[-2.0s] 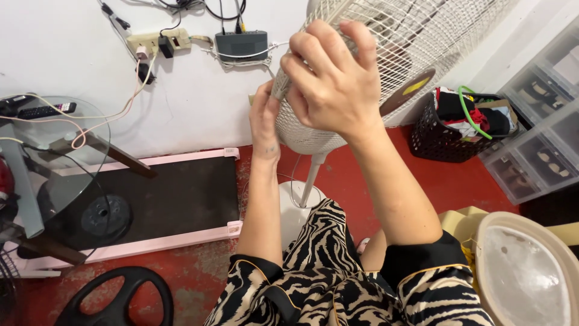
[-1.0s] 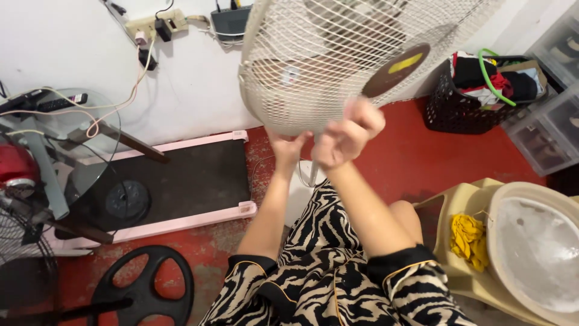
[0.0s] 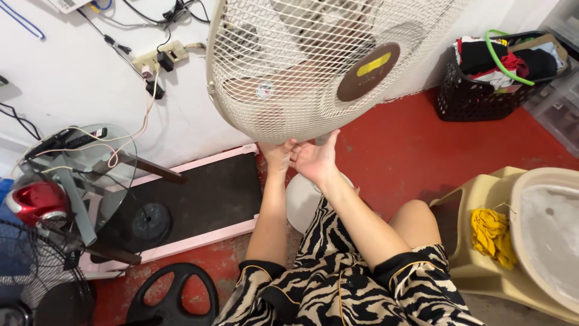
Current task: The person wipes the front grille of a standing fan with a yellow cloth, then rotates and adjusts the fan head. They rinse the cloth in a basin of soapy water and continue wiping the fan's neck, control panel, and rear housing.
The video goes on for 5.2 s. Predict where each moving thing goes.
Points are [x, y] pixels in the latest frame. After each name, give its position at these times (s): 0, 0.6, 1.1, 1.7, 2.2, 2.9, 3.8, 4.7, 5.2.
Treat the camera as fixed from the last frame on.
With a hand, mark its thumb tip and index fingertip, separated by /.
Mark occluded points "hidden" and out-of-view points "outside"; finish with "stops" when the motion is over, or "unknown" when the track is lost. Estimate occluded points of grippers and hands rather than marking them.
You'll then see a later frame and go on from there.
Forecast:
white standing fan: [303, 72] [309, 67] [304, 67] [303, 74] [302, 70] [267, 77] [244, 70] [248, 66] [249, 65]
left hand: [295, 139]/[278, 123] [299, 137]/[283, 124] [294, 135]/[277, 120] [305, 137]/[297, 128] [306, 136]/[294, 124] [327, 136]/[338, 124] [312, 115]/[324, 99] [309, 129]/[322, 101] [303, 128]/[316, 102]
right hand: [335, 129]/[287, 135] [341, 128]/[290, 137] [343, 121]/[291, 133] [353, 118]/[303, 131] [351, 117]/[307, 128] [391, 109]/[373, 103] [384, 92]/[353, 91] [393, 90]/[370, 80] [391, 97]/[373, 87]

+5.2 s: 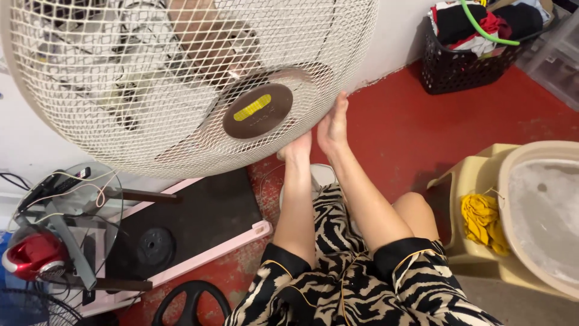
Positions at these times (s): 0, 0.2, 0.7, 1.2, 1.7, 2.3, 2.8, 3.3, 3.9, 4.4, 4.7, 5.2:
white standing fan: [199, 86] [200, 85] [203, 88] [216, 93] [249, 94] [265, 95] [271, 86] [277, 75] [287, 76] [313, 60] [318, 42] [325, 27]
left hand: [272, 136]/[281, 107] [272, 131]/[281, 105] [275, 135]/[282, 110] [278, 137]/[282, 113] [257, 146]/[265, 133] [248, 144]/[249, 136] [297, 142]/[295, 137] [296, 132]/[299, 126] [308, 127]/[301, 120] [306, 124]/[297, 119] [308, 122]/[302, 116] [310, 115]/[296, 106]
right hand: [348, 93]/[333, 83] [347, 94]/[331, 87] [338, 94]/[323, 86] [341, 93]/[325, 84] [342, 107]/[334, 97] [327, 125]/[326, 110] [293, 144]/[299, 125] [285, 143]/[294, 122] [283, 125]/[287, 117] [287, 127]/[287, 113] [281, 119]/[284, 97] [281, 111]/[293, 87]

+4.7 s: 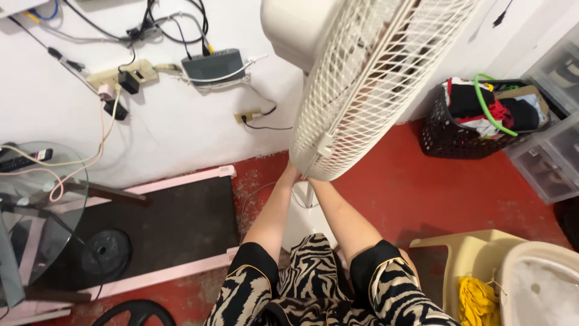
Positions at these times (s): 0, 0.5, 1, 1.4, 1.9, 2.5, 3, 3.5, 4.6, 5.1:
white standing fan: [348, 81] [364, 72] [378, 71] [378, 81] [379, 86] [364, 85] [362, 84] [359, 85] [334, 100] [337, 98]
left hand: [314, 154]/[308, 146] [321, 151]/[308, 136] [330, 157]/[317, 140] [326, 160]/[320, 136] [326, 163]/[323, 150] [329, 157]/[320, 143] [328, 151]/[322, 145] [328, 150]/[324, 143] [325, 160]/[318, 149] [318, 154]/[327, 146]
right hand: [292, 147]/[301, 126] [298, 142]/[316, 121] [310, 150]/[327, 120] [311, 153]/[329, 121] [306, 146]/[331, 121] [318, 155]/[320, 121] [304, 147]/[325, 118] [313, 141]/[325, 117] [318, 160]/[317, 138] [310, 147]/[337, 138]

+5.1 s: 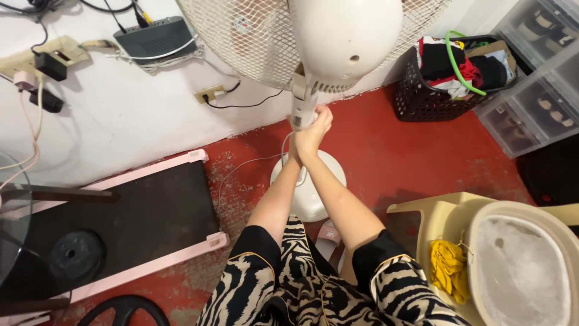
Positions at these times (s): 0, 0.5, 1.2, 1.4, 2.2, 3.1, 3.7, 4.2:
white standing fan: [312, 59] [308, 54] [300, 66] [293, 65] [304, 48] [295, 51] [295, 50] [305, 57]
left hand: [298, 124]/[307, 114] [318, 127]/[303, 122] [316, 128]/[314, 120] [310, 135]/[305, 124] [266, 76]/[238, 78] [253, 87]/[226, 90] [248, 87]/[225, 87] [239, 100]/[233, 88]
right hand: [288, 118]/[315, 105] [296, 122]/[313, 107] [295, 133]/[315, 109] [301, 130]/[314, 103] [335, 65]/[322, 70] [324, 65]/[304, 70] [320, 72]/[303, 75] [333, 67]/[310, 69]

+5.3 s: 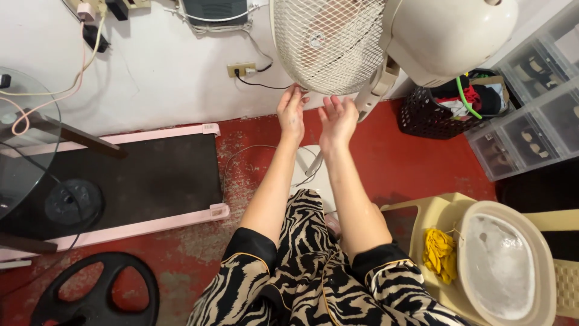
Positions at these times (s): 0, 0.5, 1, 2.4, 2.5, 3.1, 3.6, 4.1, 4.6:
white standing fan: [375, 54] [377, 53] [387, 58] [401, 53] [404, 56] [395, 63] [392, 69] [372, 69] [345, 121]
left hand: [296, 89]/[299, 80] [301, 96]/[304, 88] [312, 104]/[310, 97] [318, 112]/[311, 74] [320, 110]/[313, 76] [312, 117]/[299, 72] [315, 112]/[305, 78] [309, 113]/[295, 89] [323, 124]/[313, 110]
right hand: [349, 98]/[348, 97] [367, 79]/[328, 79] [377, 77]/[342, 71] [384, 96]/[356, 75] [384, 97]/[354, 76] [375, 104]/[353, 79] [372, 105]/[352, 84] [367, 105]/[344, 87] [354, 118]/[344, 111]

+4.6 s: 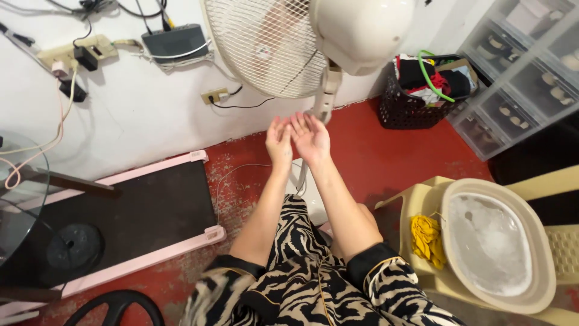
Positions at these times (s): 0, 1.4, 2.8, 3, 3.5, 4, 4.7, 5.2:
yellow cloth: [427, 240] [428, 222] [491, 232] [476, 240] [487, 237] [493, 235] [491, 235] [496, 233]
left hand: [288, 126]/[278, 116] [415, 207]/[416, 203] [444, 250]/[464, 226] [426, 240]/[446, 233] [463, 209]/[467, 216] [456, 221]/[465, 229] [458, 218]/[458, 225] [456, 218]/[459, 225]
right hand: [315, 116]/[306, 112] [397, 232]/[404, 218] [455, 249]/[473, 237] [443, 253]/[457, 241] [475, 250]/[471, 261] [481, 228]/[479, 229] [481, 224]/[479, 229] [485, 224]/[484, 228]

